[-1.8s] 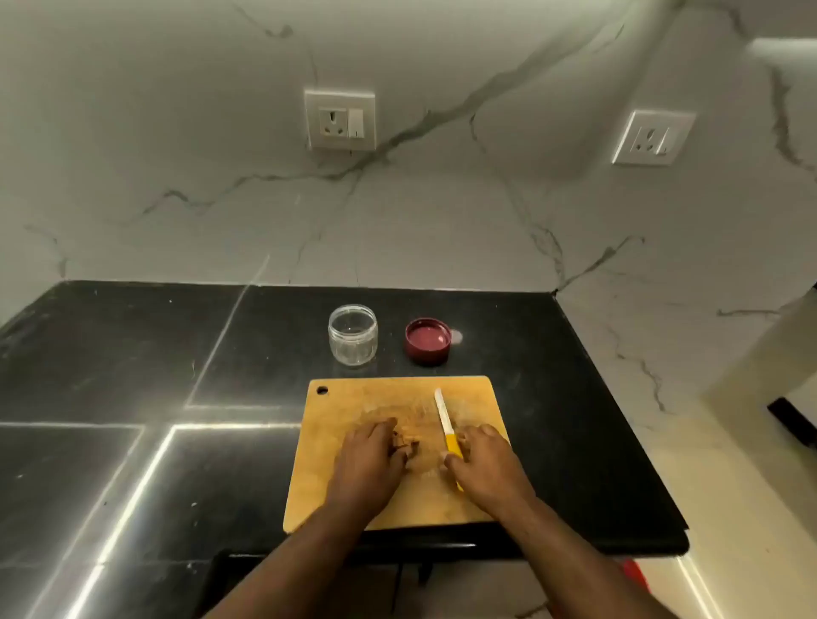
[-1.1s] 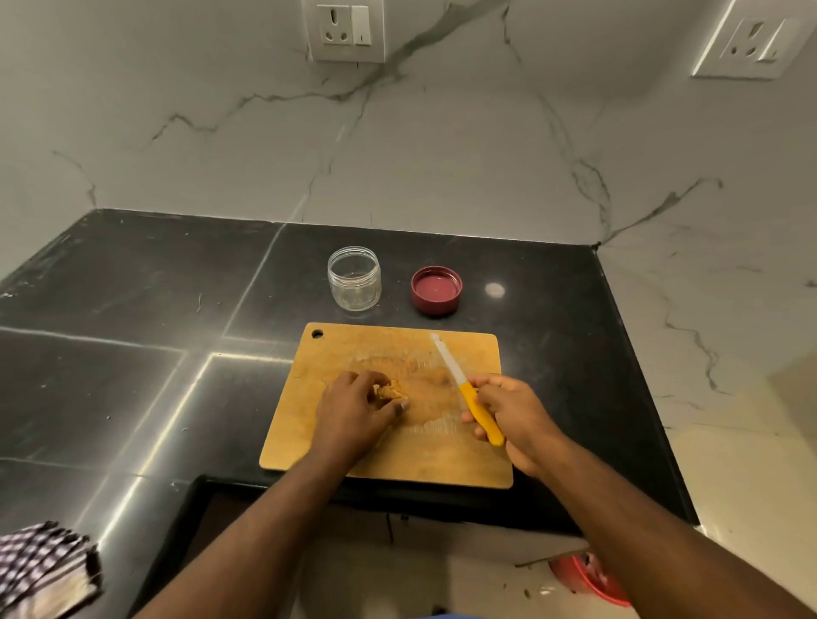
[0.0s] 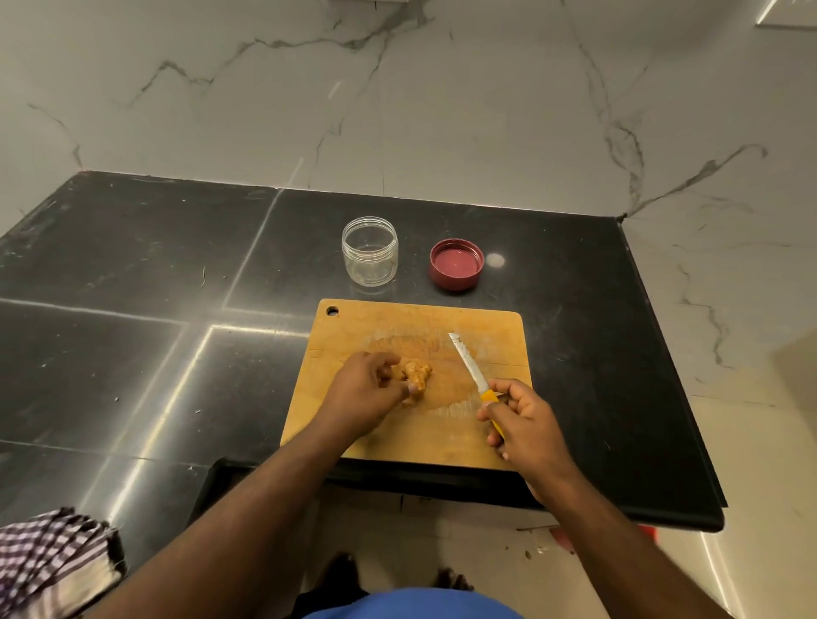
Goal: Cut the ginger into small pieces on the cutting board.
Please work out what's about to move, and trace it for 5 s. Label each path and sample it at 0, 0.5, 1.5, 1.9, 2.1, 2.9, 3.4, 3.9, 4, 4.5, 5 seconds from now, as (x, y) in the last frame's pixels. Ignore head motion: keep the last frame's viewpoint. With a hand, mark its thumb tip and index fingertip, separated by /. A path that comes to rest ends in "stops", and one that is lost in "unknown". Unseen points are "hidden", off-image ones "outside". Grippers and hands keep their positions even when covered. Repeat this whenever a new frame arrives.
yellow-handled knife: (485, 391) (507, 397) (452, 377) (443, 363) (435, 357) (467, 366) (467, 391) (472, 391) stops
piece of ginger root: (414, 375) (402, 349) (404, 338) (407, 332) (409, 331) (408, 330) (423, 354) (428, 355) (427, 354) (428, 356) (415, 355)
left hand: (412, 384)/(399, 355) (410, 356)/(404, 334) (406, 352)/(400, 325) (407, 347)/(404, 322) (407, 345)/(405, 318) (410, 345)/(404, 320) (425, 366)/(412, 349) (429, 367)/(418, 353) (430, 368)/(418, 353) (429, 371)/(421, 359) (417, 349)/(413, 327)
right hand: (485, 405)/(479, 382) (505, 415)/(499, 386) (452, 395)/(447, 346) (442, 405)/(440, 341) (443, 407)/(440, 344) (470, 389)/(465, 344) (473, 400)/(468, 365) (479, 402)/(472, 366) (479, 402)/(473, 366) (477, 402)/(467, 369) (479, 410)/(472, 366)

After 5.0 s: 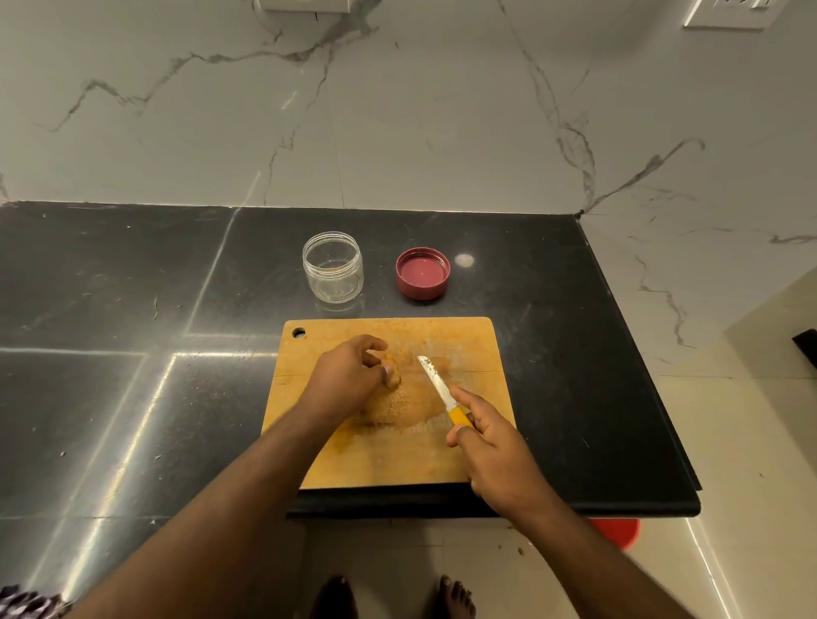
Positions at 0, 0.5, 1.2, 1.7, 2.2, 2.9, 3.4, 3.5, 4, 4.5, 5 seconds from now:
yellow-handled knife: (452, 407) (420, 396) (411, 390) (426, 407) (441, 409) (451, 391) (420, 406) (416, 405) (402, 393) (468, 354) (433, 414)
piece of ginger root: (388, 371) (387, 370) (384, 370) (385, 371) (379, 370) (379, 371) (379, 373) (379, 371) (377, 372) (376, 373) (373, 380)
left hand: (389, 366)/(384, 343) (392, 378)/(380, 345) (393, 377)/(381, 344) (393, 377)/(379, 345) (390, 380)/(377, 350) (389, 379)/(376, 348) (385, 380)/(373, 350) (386, 379)/(372, 350) (387, 378)/(372, 350) (390, 380)/(372, 349) (370, 383)/(360, 373)
right hand: (457, 424)/(446, 380) (421, 404)/(416, 362) (415, 394)/(403, 359) (445, 417)/(430, 374) (451, 416)/(428, 381) (457, 407)/(446, 363) (425, 421)/(414, 375) (422, 422)/(412, 375) (412, 422)/(402, 378) (471, 395)/(468, 345) (451, 432)/(424, 393)

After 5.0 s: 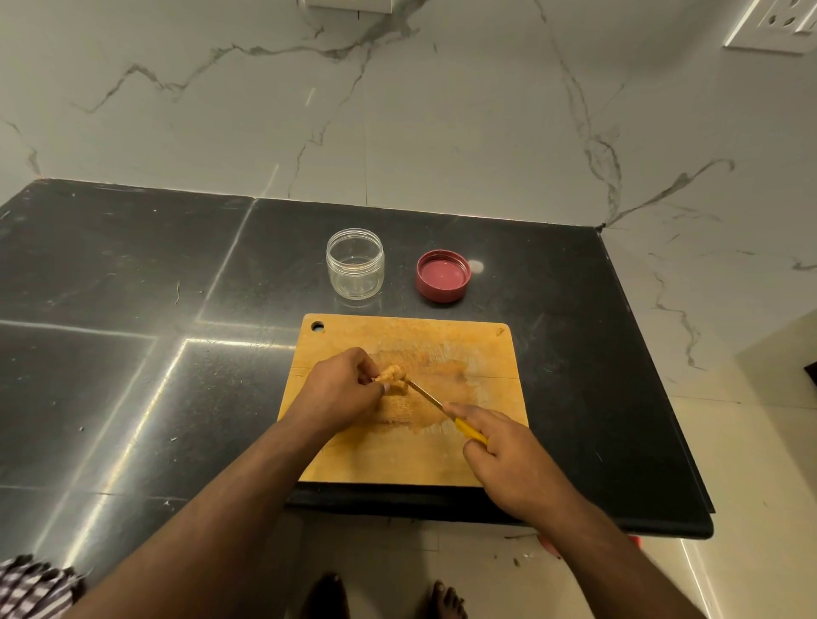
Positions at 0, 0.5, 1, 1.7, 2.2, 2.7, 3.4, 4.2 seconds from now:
yellow-handled knife: (451, 416) (472, 406) (453, 413) (452, 406) (437, 413) (428, 407) (454, 422) (492, 401)
left hand: (388, 381)/(378, 370) (394, 383)/(390, 350) (403, 390)/(385, 355) (390, 377)/(397, 351) (399, 378)/(398, 363) stops
right hand: (468, 435)/(442, 394) (481, 427)/(464, 382) (460, 432)/(450, 388) (458, 425)/(448, 382) (445, 427)/(434, 384) (434, 419)/(423, 380) (465, 437)/(445, 395) (496, 420)/(488, 377)

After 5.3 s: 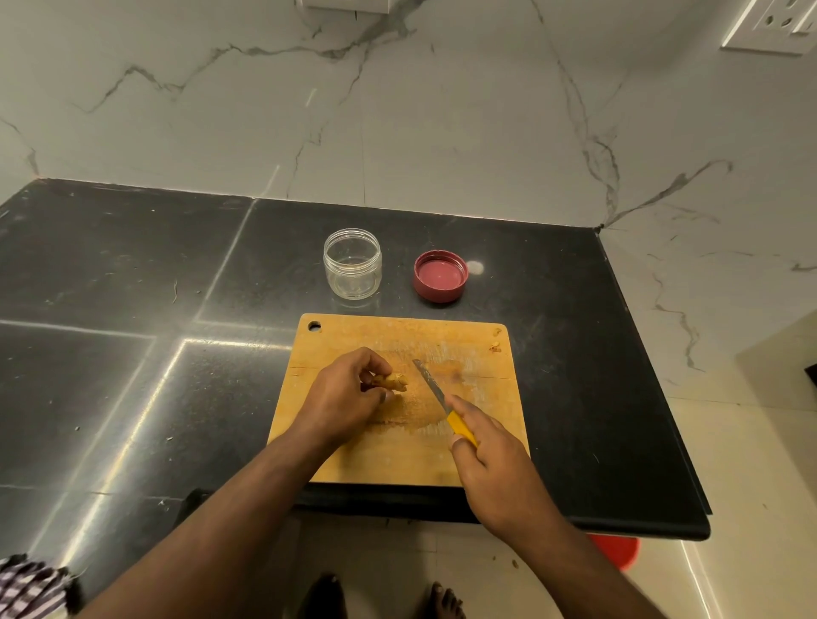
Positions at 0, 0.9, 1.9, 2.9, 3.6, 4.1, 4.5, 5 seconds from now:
yellow-handled knife: (449, 411) (452, 415) (420, 404) (492, 398) (462, 425) (442, 432) (438, 422) (432, 431)
left hand: (390, 389)/(391, 369) (391, 403)/(391, 361) (395, 403)/(398, 374) (396, 404)/(397, 370) (403, 403)/(393, 361) (403, 404)/(385, 371) (399, 401)/(392, 374) (393, 406)/(389, 386)
right hand: (457, 431)/(447, 386) (460, 434)/(450, 389) (431, 432)/(419, 388) (495, 422)/(494, 374) (470, 442)/(458, 398) (448, 447)/(439, 402) (444, 438)/(435, 391) (436, 453)/(427, 398)

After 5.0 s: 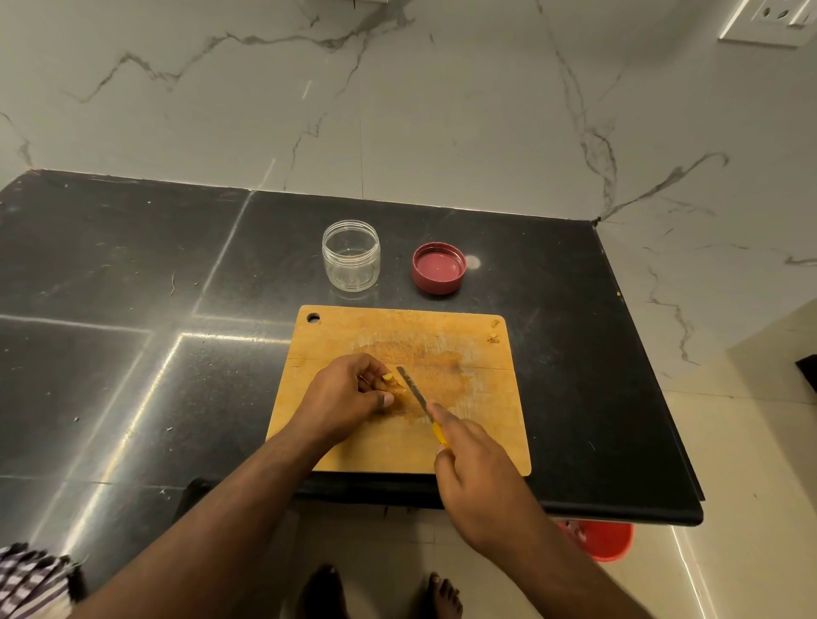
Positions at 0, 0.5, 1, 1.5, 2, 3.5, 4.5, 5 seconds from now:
yellow-handled knife: (431, 419) (413, 408) (453, 415) (471, 403) (455, 401) (436, 378) (430, 375) (445, 401)
piece of ginger root: (392, 383) (388, 385) (389, 380) (411, 364) stops
left hand: (392, 395)/(389, 376) (391, 397)/(390, 378) (395, 388)/(392, 361) (413, 364)/(408, 339) (410, 362)/(408, 338) stops
right hand: (435, 440)/(426, 387) (430, 459)/(417, 397) (461, 440)/(451, 389) (475, 424)/(470, 379) (458, 417)/(453, 374) (443, 407)/(435, 364) (439, 405)/(431, 364) (453, 437)/(445, 391)

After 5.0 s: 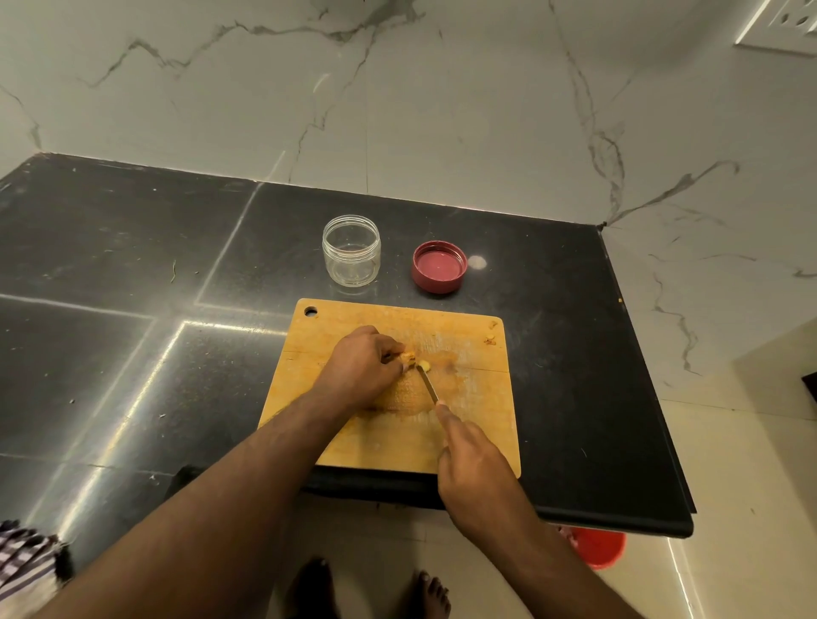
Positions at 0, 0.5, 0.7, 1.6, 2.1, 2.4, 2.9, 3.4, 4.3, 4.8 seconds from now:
yellow-handled knife: (437, 401) (436, 395) (425, 383) (417, 376) (421, 396) (439, 408) (433, 373) (448, 378) (403, 386) (396, 380)
piece of ginger root: (406, 360) (400, 363) (399, 363) (399, 364) (399, 364) (400, 364) (397, 363) (398, 363) (384, 367) (384, 369)
left hand: (405, 356)/(401, 334) (398, 361)/(395, 341) (398, 360)/(395, 341) (397, 358)/(395, 340) (400, 359)/(392, 340) (398, 360)/(393, 341) (398, 361)/(394, 342) (397, 361)/(394, 343) (385, 363)/(381, 347) (384, 361)/(379, 345)
right hand: (443, 437)/(438, 391) (440, 419)/(436, 373) (429, 416)/(425, 369) (425, 407)/(416, 366) (427, 430)/(419, 385) (444, 422)/(436, 378) (438, 405)/(432, 357) (449, 395)/(443, 352) (412, 417)/(405, 371) (411, 415)/(397, 367)

